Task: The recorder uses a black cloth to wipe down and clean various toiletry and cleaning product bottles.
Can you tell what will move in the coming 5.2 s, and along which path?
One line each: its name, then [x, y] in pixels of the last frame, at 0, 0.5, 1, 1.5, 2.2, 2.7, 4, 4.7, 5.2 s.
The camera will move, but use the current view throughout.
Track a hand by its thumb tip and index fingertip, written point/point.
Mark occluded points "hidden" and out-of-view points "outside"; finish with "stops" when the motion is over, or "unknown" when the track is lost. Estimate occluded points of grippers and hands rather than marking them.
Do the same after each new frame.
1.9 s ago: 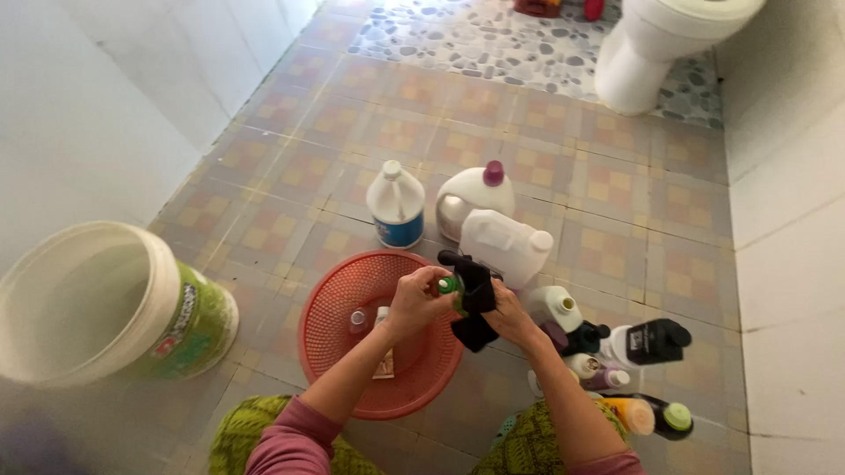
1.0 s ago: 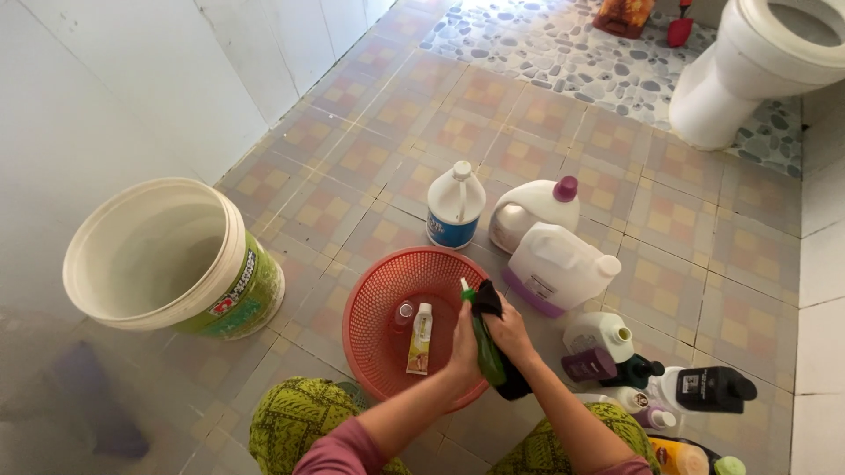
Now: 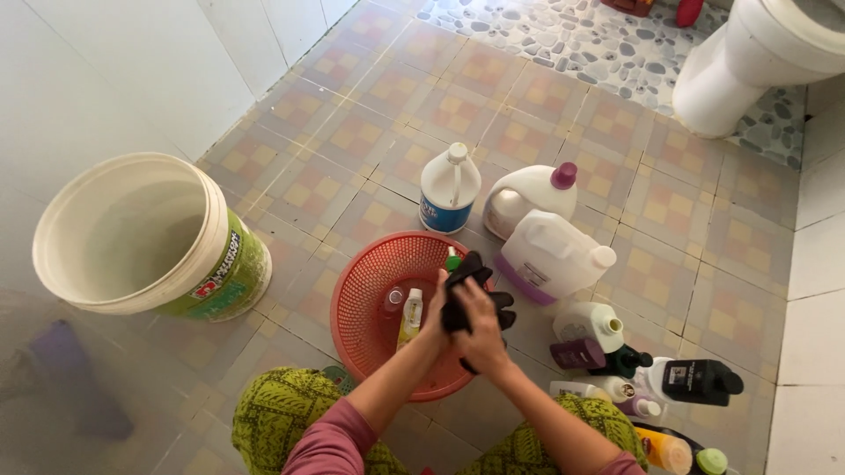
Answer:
black cloth: [470, 298] [494, 291] [518, 276] [514, 269] [492, 301] [495, 315] [508, 303] [476, 353] [481, 305]
green hand soap pump bottle: [453, 274] [494, 341] [524, 312] [526, 311] [484, 273] [498, 283] [492, 288] [474, 278] [461, 282]
left hand: [439, 274]/[473, 282] [485, 307]/[478, 284] [503, 309]/[511, 313] [511, 317]/[504, 310] [488, 310]/[473, 273] [485, 314]/[480, 279] [499, 327]/[490, 282] [468, 289]/[469, 274] [471, 290]/[472, 269]
right hand: [454, 322]/[453, 289] [491, 290]/[492, 282] [546, 271]/[549, 267] [552, 271]/[552, 267] [494, 293]/[515, 260] [481, 294]/[496, 273] [501, 288]/[527, 266] [486, 295]/[493, 275] [470, 306]/[485, 283]

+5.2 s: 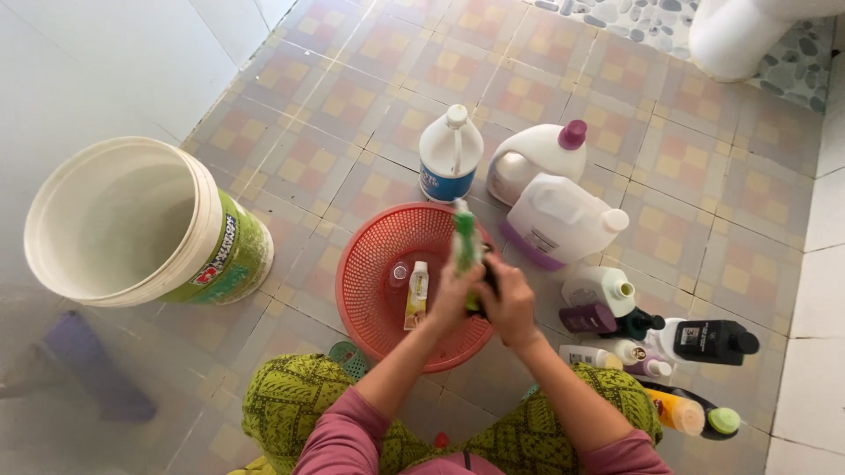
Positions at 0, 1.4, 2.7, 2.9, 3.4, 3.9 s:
black cloth: [486, 280] [534, 328] [503, 300] [493, 316] [606, 280] [623, 282]
green hand soap pump bottle: [465, 257] [503, 318] [475, 262] [462, 246] [454, 269] [441, 281]
left hand: [476, 265]/[476, 242] [503, 287]/[511, 300] [470, 259]/[464, 248] [447, 239]/[441, 225] [454, 279]/[441, 261] [444, 285]/[427, 269]
right hand: [475, 282]/[490, 257] [542, 255]/[513, 271] [486, 292]/[505, 263] [484, 287]/[500, 264] [634, 269]/[650, 265] [627, 272]/[651, 270]

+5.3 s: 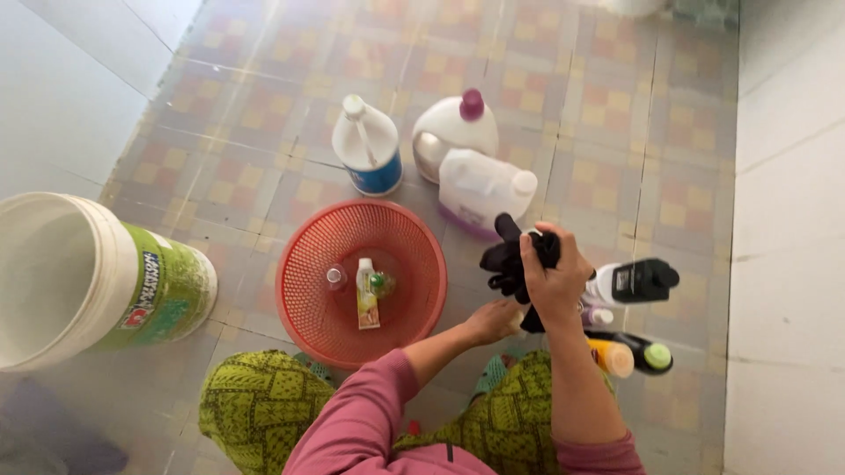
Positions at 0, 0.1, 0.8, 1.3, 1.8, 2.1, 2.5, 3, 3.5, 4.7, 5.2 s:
black cloth: [518, 260] [516, 265] [438, 286] [419, 325] [410, 256] [404, 247] [389, 276] [401, 256] [412, 243] [436, 224] [419, 258]
white Pantene shampoo bottle: [518, 321] [505, 326] [366, 306] [360, 271] [342, 261] [342, 263] [375, 273] [376, 290] [392, 293] [392, 304] [388, 323]
left hand: [519, 333]/[522, 302] [507, 327]/[504, 304] [376, 264]/[368, 245] [402, 287]/[395, 258] [395, 270]/[395, 256] [401, 266]/[404, 251] [423, 286]/[424, 265] [434, 308]/[427, 275] [443, 314]/[435, 280] [444, 329]/[442, 293] [434, 336]/[449, 308]
right hand: [526, 236]/[541, 226] [522, 235]/[538, 225] [418, 308]/[413, 252] [398, 259]/[403, 240] [430, 231]/[428, 215] [397, 261]/[399, 239] [428, 248]/[425, 248] [434, 247]/[436, 239] [445, 251]/[447, 227] [464, 232]/[459, 214] [461, 244]/[461, 233]

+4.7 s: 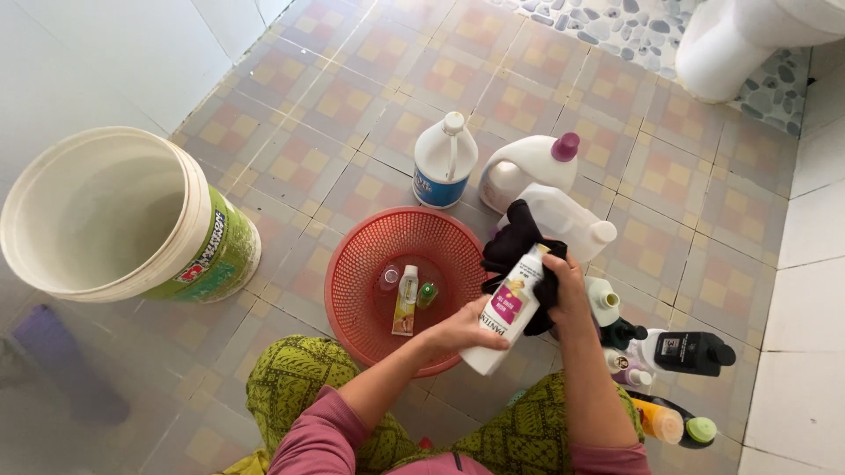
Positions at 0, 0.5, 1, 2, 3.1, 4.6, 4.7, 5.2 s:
black cloth: [518, 244] [501, 272] [519, 273] [501, 311] [490, 314] [456, 265] [453, 259] [484, 287]
white Pantene shampoo bottle: [511, 306] [506, 322] [503, 296] [496, 289] [484, 251] [472, 251] [483, 265] [469, 256]
left hand: [506, 346]/[503, 312] [493, 351]/[499, 328] [490, 337]/[479, 297] [490, 328]/[482, 282] [472, 273]/[482, 267] [453, 258]/[468, 241] [463, 268]/[477, 249] [453, 260]/[473, 248]
right hand: [546, 258]/[541, 241] [548, 269]/[550, 258] [539, 251]/[539, 244] [499, 275]/[498, 271] [491, 282]/[496, 264] [467, 303]/[486, 268] [483, 288]/[504, 256] [459, 310]/[476, 273]

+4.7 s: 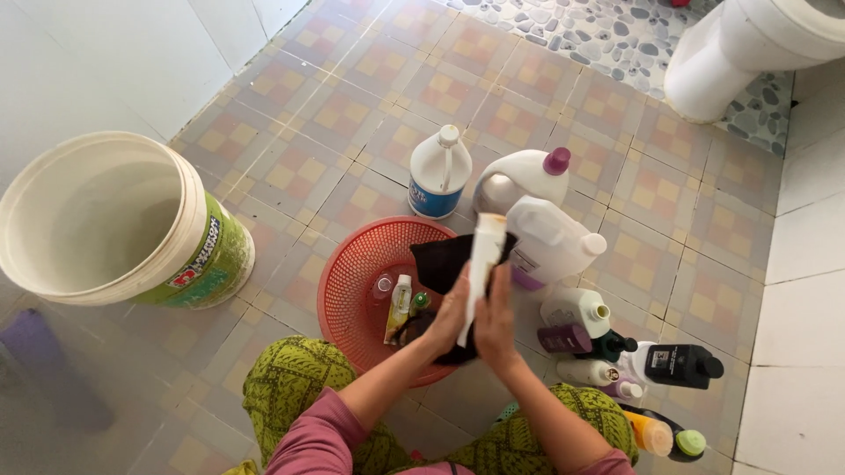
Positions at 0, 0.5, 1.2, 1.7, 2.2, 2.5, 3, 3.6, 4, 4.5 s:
black cloth: [452, 268] [481, 296] [475, 285] [492, 281] [470, 295] [472, 343] [487, 362] [498, 338] [502, 265] [487, 266]
white Pantene shampoo bottle: [481, 274] [467, 265] [454, 274] [468, 298] [485, 306] [484, 290] [481, 295] [491, 298] [475, 286] [477, 286]
left hand: [461, 277]/[474, 259] [451, 269]/[471, 258] [457, 273]/[463, 274] [466, 285]/[479, 290] [485, 300]/[492, 284] [477, 284]/[483, 269] [472, 285]/[478, 263] [474, 294]/[500, 299] [461, 283]/[477, 272] [477, 292]/[479, 272]
right hand: [481, 297]/[502, 266] [456, 319]/[474, 282] [464, 311]/[468, 296] [479, 291]/[502, 262] [511, 280]/[505, 275] [492, 288]/[495, 271] [481, 290]/[491, 274] [521, 271]/[510, 270] [482, 297]/[478, 289] [486, 286]/[480, 273]

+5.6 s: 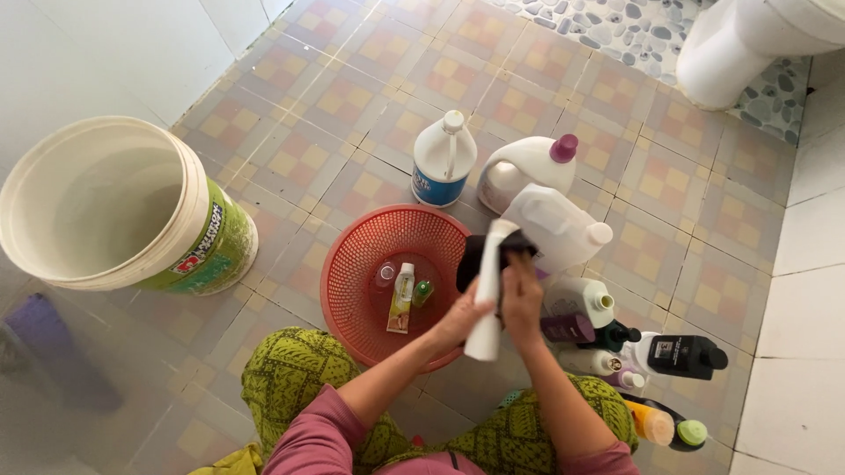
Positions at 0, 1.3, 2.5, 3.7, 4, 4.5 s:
black cloth: [502, 256] [510, 292] [463, 285] [527, 265] [480, 300] [481, 311]
white Pantene shampoo bottle: [491, 290] [497, 326] [509, 289] [505, 295] [465, 244] [459, 252]
left hand: [493, 299]/[491, 271] [500, 347]/[501, 314] [507, 335]/[485, 271] [498, 314]/[497, 294] [460, 273]/[464, 260] [461, 275]/[458, 258]
right hand: [509, 268]/[503, 254] [533, 259]/[527, 264] [497, 284]/[504, 264] [519, 273]/[537, 251] [469, 309]/[490, 276] [456, 314]/[475, 287]

